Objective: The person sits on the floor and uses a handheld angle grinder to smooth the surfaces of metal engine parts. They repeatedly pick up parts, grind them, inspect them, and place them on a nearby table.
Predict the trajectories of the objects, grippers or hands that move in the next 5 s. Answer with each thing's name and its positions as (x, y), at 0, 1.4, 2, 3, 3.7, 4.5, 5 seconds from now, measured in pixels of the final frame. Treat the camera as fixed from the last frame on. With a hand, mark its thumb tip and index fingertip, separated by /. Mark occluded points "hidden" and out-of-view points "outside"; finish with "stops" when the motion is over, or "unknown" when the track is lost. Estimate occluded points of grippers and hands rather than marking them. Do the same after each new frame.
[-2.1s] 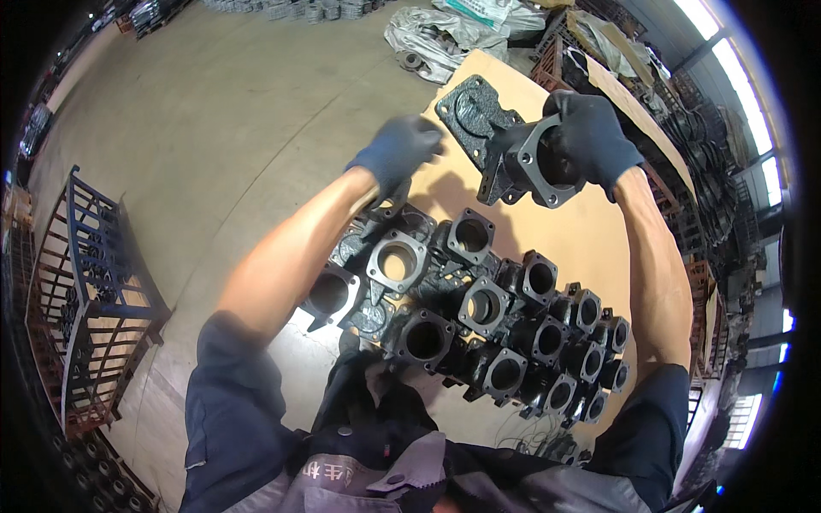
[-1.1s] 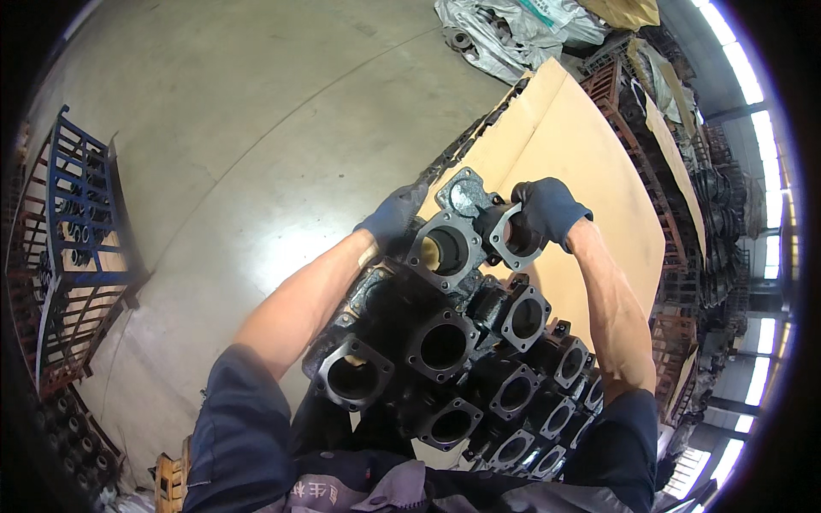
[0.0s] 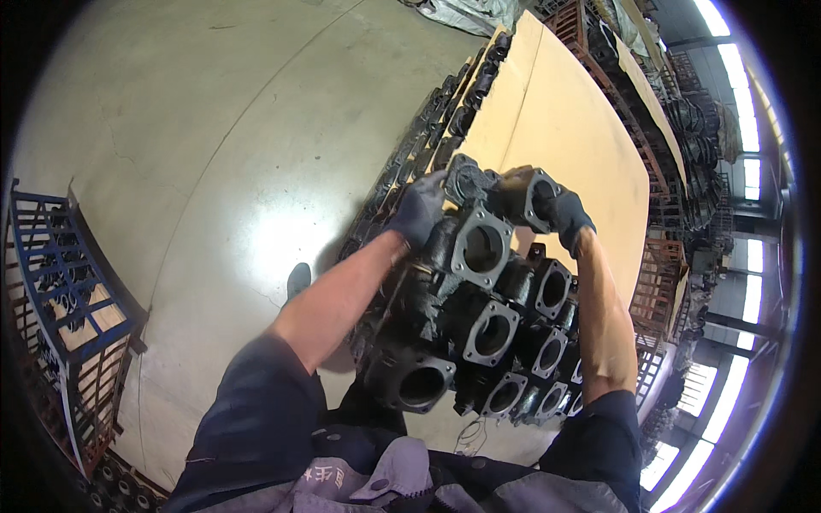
black flanged metal housing with large bore: (504, 195) (501, 200) (514, 214) (507, 209) (501, 200) (506, 200) (518, 202)
left hand: (438, 192)/(443, 186) (426, 213)/(427, 187) (431, 221)/(441, 189) (412, 206)/(412, 180) (419, 226)/(425, 190) (428, 226)/(435, 193) (433, 222)/(443, 192)
right hand: (540, 191)/(534, 188) (551, 220)/(544, 206) (560, 246)/(557, 246) (552, 230)/(550, 234) (555, 228)/(546, 221) (540, 226)/(539, 221) (521, 237)/(521, 222)

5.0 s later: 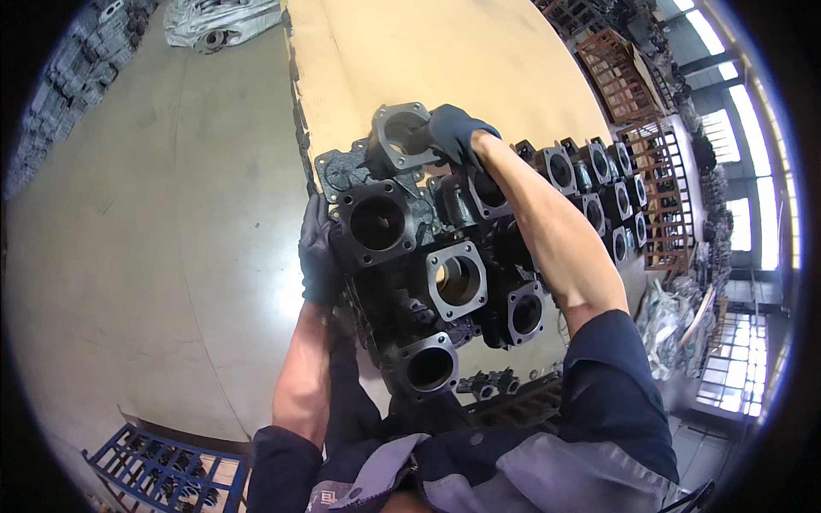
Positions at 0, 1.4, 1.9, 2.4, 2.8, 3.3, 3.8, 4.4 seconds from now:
black flanged metal housing with large bore: (381, 149) (655, 266) hidden hidden hidden hidden hidden hidden
left hand: (341, 223)/(326, 194) (616, 355)/(628, 337) (647, 319)/(650, 308) (666, 278)/(669, 274) (631, 231)/(631, 224) (625, 191)/(623, 188) (637, 239)/(638, 242) (617, 245)/(617, 248)
right hand: (431, 160)/(424, 145) (569, 404)/(567, 406) (593, 375)/(585, 378) (575, 391)/(570, 389) (633, 347)/(629, 348) (625, 300)/(621, 300) (616, 263)/(612, 263) (562, 267)/(558, 267)

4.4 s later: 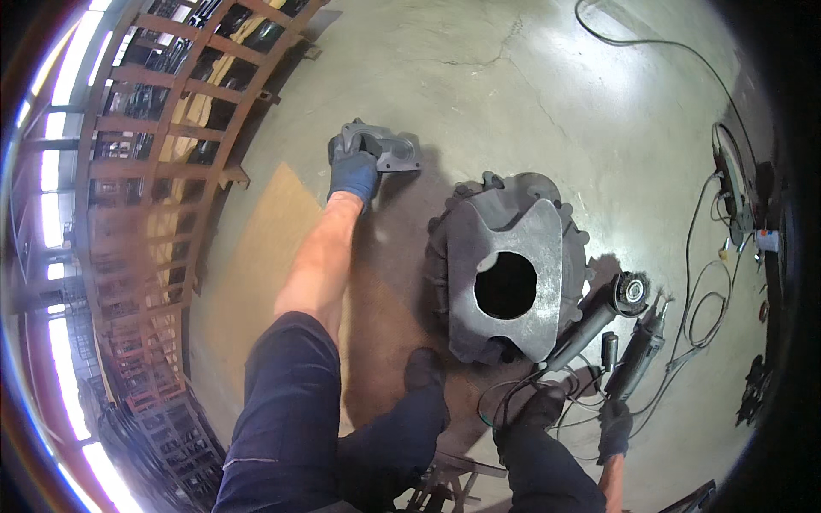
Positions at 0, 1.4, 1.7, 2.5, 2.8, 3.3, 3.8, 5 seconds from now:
dark cast metal engine part with small port: (378, 147) (499, 322) (526, 311) (484, 281) (479, 313) (486, 310) stops
angle grinder with wire brush: (600, 314) (600, 314) (600, 314) (586, 299) (597, 312) (691, 407) (663, 511) (645, 356)
left hand: (367, 156)/(370, 141) (516, 310)/(536, 282) (533, 304)/(549, 275) (517, 242)/(513, 236) (529, 388)/(543, 352) (575, 500)/(589, 445) outside (638, 478)/(659, 441)
right hand: (607, 403)/(607, 404) (558, 334)/(533, 341) (578, 323)/(550, 333) (573, 306)/(581, 311) (593, 314)/(589, 311) (658, 431)/(653, 403) unknown

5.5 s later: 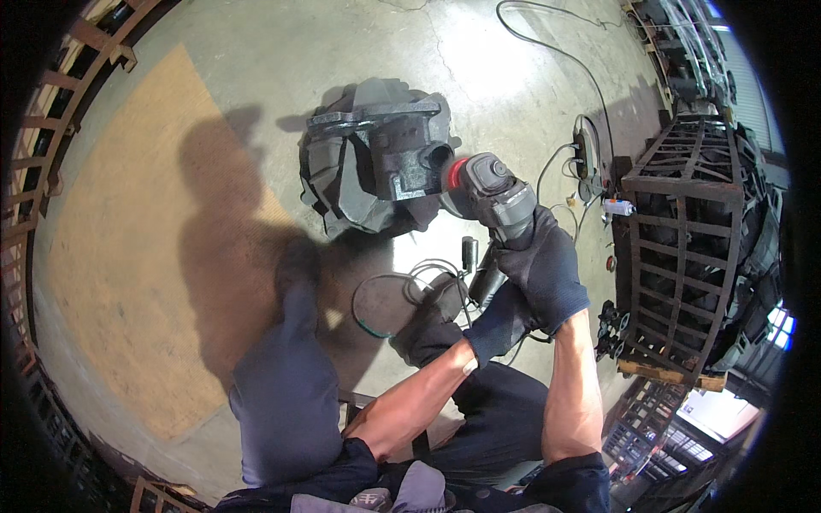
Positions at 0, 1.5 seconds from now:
angle grinder with wire brush: (502, 209) (483, 194)
left hand: (547, 291)/(550, 273) (541, 283)/(540, 254)
right hand: (500, 246)/(516, 219) (492, 235)/(507, 202)

